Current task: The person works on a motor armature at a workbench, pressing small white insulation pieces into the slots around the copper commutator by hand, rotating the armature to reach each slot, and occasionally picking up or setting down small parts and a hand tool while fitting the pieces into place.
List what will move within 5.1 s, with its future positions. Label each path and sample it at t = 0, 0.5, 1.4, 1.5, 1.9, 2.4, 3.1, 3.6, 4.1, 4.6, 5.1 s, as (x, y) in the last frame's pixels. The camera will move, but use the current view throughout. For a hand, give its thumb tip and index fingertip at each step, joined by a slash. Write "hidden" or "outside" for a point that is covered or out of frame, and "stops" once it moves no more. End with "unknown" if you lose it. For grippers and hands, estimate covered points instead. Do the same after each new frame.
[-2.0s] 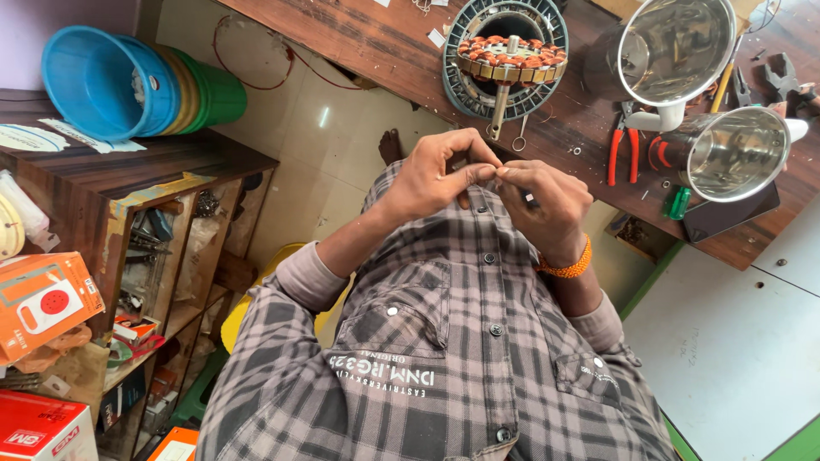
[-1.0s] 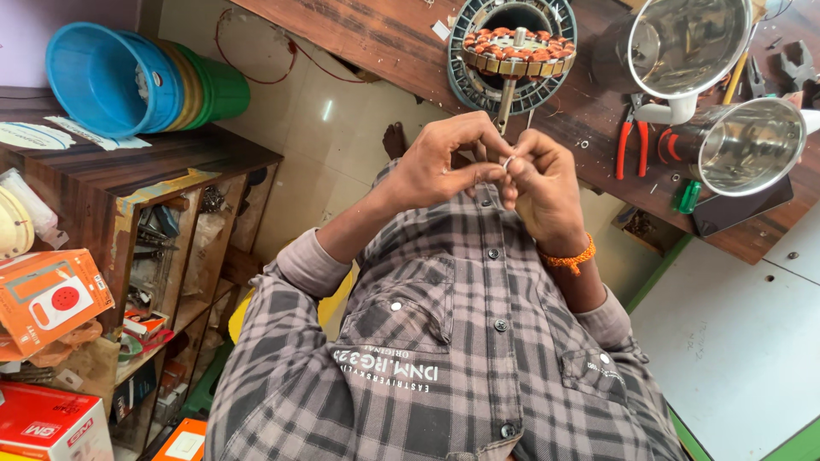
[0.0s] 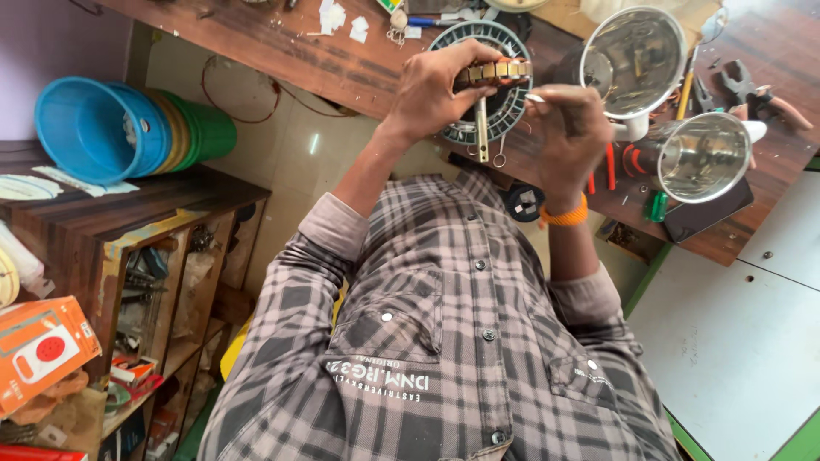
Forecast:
copper-wound motor armature with shaft: (489, 73) (494, 68) (493, 61) (493, 64) (489, 70) (499, 78) (504, 81) (507, 83) (504, 87) (504, 90) (499, 125)
small white insulation piece: (534, 97) (523, 74) (515, 58) (512, 63) (509, 69) (509, 84) (515, 85) (518, 86) (511, 91) hidden hidden
left hand: (492, 93)/(497, 60) (502, 85)/(506, 46) (504, 78)/(516, 43) (505, 80)/(516, 47) (498, 82)/(519, 43) (501, 96)/(511, 66) (511, 96)/(517, 66) (511, 94)/(520, 67) (509, 103)/(518, 71) (491, 107)/(527, 72) (495, 143)/(517, 99)
right hand: (543, 95)/(552, 89) (532, 73)/(537, 70) (524, 65)/(529, 51) (525, 68)/(527, 57) (515, 73)/(519, 58) (521, 91)/(523, 83) (529, 88)/(522, 82) (533, 92)/(525, 87) (527, 99)/(519, 93) (527, 110)/(515, 97) (505, 136)/(518, 99)

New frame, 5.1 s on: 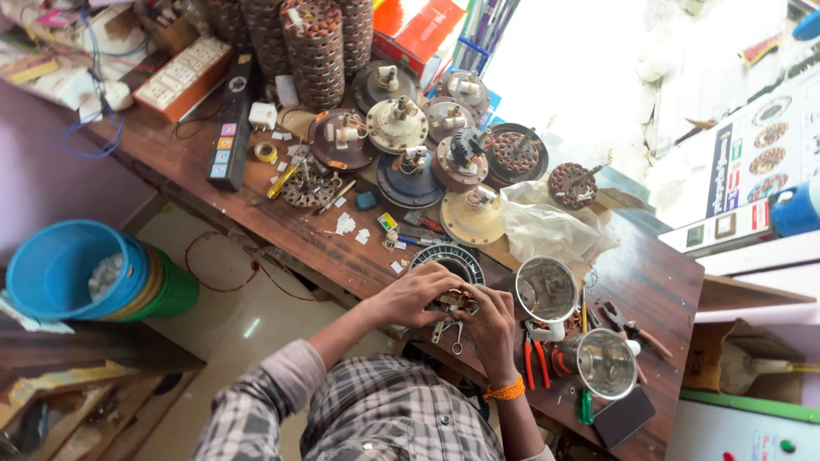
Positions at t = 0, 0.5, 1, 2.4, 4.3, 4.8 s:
copper-wound motor armature with shaft: (452, 300) (461, 294) (458, 285) (452, 270) (460, 247) (460, 247)
left hand: (448, 317)/(464, 286) (455, 309)/(455, 285) (452, 307)/(450, 281) (454, 318)/(449, 293) (408, 246)/(391, 216) (416, 280)/(409, 243)
right hand: (456, 311)/(466, 284) (453, 319)/(459, 290) (452, 317)/(459, 289) (462, 314)/(474, 298) (456, 378)/(452, 373) (457, 370)/(454, 367)

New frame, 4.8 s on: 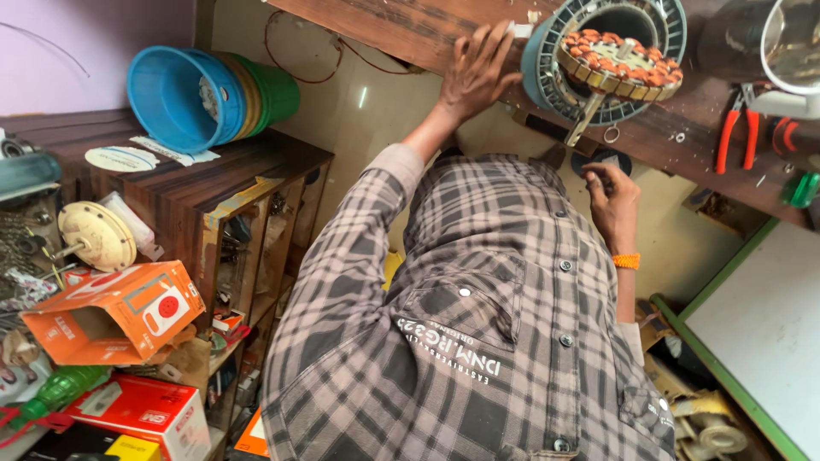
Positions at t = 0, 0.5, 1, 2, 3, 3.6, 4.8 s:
steel scissors: (606, 125) (606, 137) (622, 163) (599, 142) (611, 121) (581, 134) (621, 82)
small white insulation piece: hidden hidden outside (596, 76) (586, 72) (576, 74) (591, 134)
left hand: (537, 64)/(526, 2) (509, 95)/(526, 79) outside (590, 65)/(594, 64) (576, 72)/(583, 48) (568, 69)/(570, 67) (575, 133)/(577, 128)
right hand: (591, 169)/(587, 165) (609, 115)/(649, 97) (606, 186)/(637, 155) (564, 227)/(558, 190) (569, 202)/(561, 170) (560, 211)/(554, 185) (602, 147)/(609, 122)

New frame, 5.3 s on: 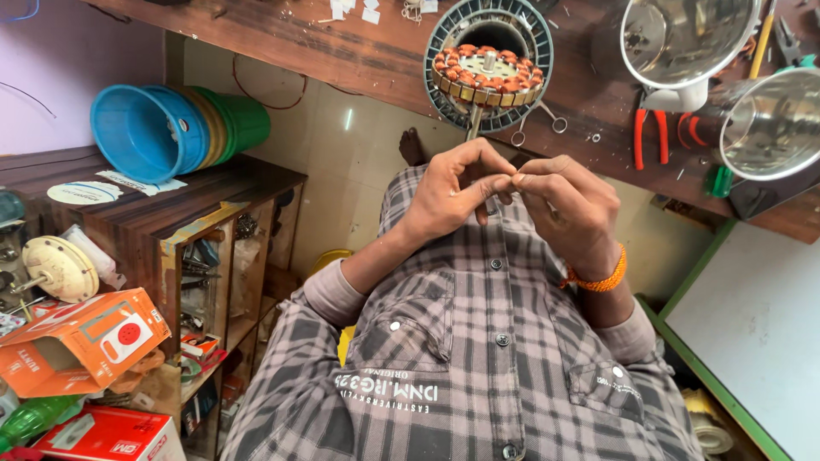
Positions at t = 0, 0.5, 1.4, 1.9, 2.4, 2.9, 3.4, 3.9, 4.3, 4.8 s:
small white insulation piece: (514, 179) (496, 156) (496, 150) (493, 171) (490, 166) (488, 167) (489, 185) (495, 172) (505, 182) (532, 165)
left hand: (505, 179)/(508, 174) (493, 162)/(488, 156) (490, 159)/(487, 149) (485, 174)/(488, 168) (481, 168)/(481, 164) (480, 172)/(483, 161) (479, 200)/(480, 181) (487, 186)/(494, 165) (499, 197)/(511, 172) (493, 209)/(490, 194)
right hand: (518, 179)/(524, 179) (501, 154)/(504, 151) (501, 151)/(508, 142) (494, 173)/(501, 172) (496, 165)/(498, 157) (493, 169)/(500, 158) (499, 179)/(501, 175) (500, 169)/(505, 168) (513, 175)/(515, 171) (508, 198)/(510, 201)

